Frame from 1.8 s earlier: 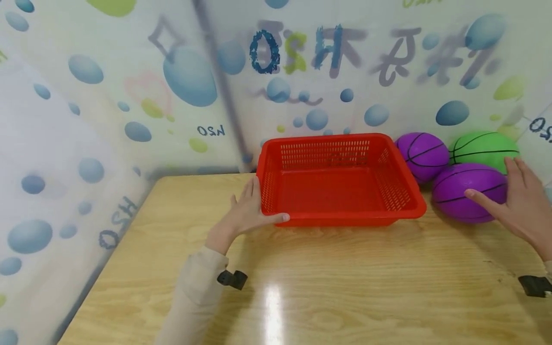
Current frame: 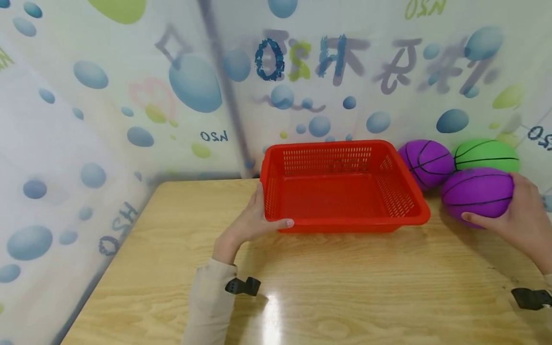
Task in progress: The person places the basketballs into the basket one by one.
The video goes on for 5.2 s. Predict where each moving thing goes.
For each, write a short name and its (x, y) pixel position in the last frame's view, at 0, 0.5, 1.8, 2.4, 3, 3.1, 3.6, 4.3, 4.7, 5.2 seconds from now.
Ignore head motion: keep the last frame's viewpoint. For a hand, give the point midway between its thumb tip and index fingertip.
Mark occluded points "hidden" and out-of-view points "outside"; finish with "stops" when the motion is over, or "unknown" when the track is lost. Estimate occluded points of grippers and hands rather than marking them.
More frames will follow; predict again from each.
purple mini basketball: (480, 197) (484, 181) (383, 183) (376, 189) (374, 191) (374, 192) (374, 192) (326, 182) stops
right hand: (482, 194) (489, 177) (384, 178) (373, 186) (371, 188) (370, 188) (373, 184) (431, 161) (438, 157) (431, 153)

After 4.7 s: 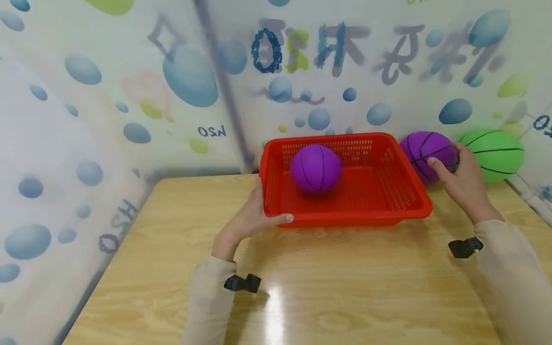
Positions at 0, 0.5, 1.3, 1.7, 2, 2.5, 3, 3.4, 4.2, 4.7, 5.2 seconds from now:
purple mini basketball: (429, 155) (426, 155) (427, 154) (427, 154) (435, 147) (439, 126) (392, 140) (379, 147) (372, 152) (370, 151) (367, 155)
right hand: (440, 149) (433, 146) (432, 147) (431, 147) (441, 139) (448, 120) (399, 131) (387, 136) (385, 142) stops

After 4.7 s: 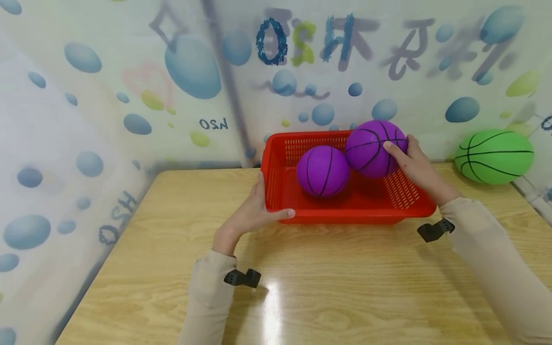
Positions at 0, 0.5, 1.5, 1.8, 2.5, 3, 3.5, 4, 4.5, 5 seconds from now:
purple mini basketball: (377, 149) (373, 152) (363, 160) (367, 163) stops
green mini basketball: (493, 156) (493, 156) (493, 156) (493, 156) (493, 156) (502, 159) (505, 161) (504, 161) (507, 161) (505, 122)
right hand: (393, 137) (394, 138) (385, 152) (393, 143) (504, 137) (511, 151) (508, 156) (505, 158) (517, 155) (509, 120)

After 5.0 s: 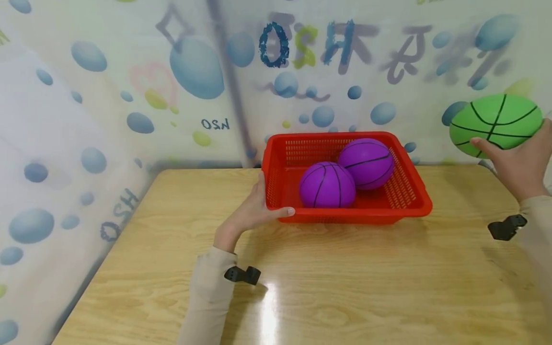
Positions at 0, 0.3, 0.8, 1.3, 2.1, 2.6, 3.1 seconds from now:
green mini basketball: (496, 126) (465, 110) (409, 109) (359, 108) (298, 138) (293, 145) hidden
right hand: (502, 124) (470, 110) (414, 109) (365, 104) (297, 129) (290, 139) unknown

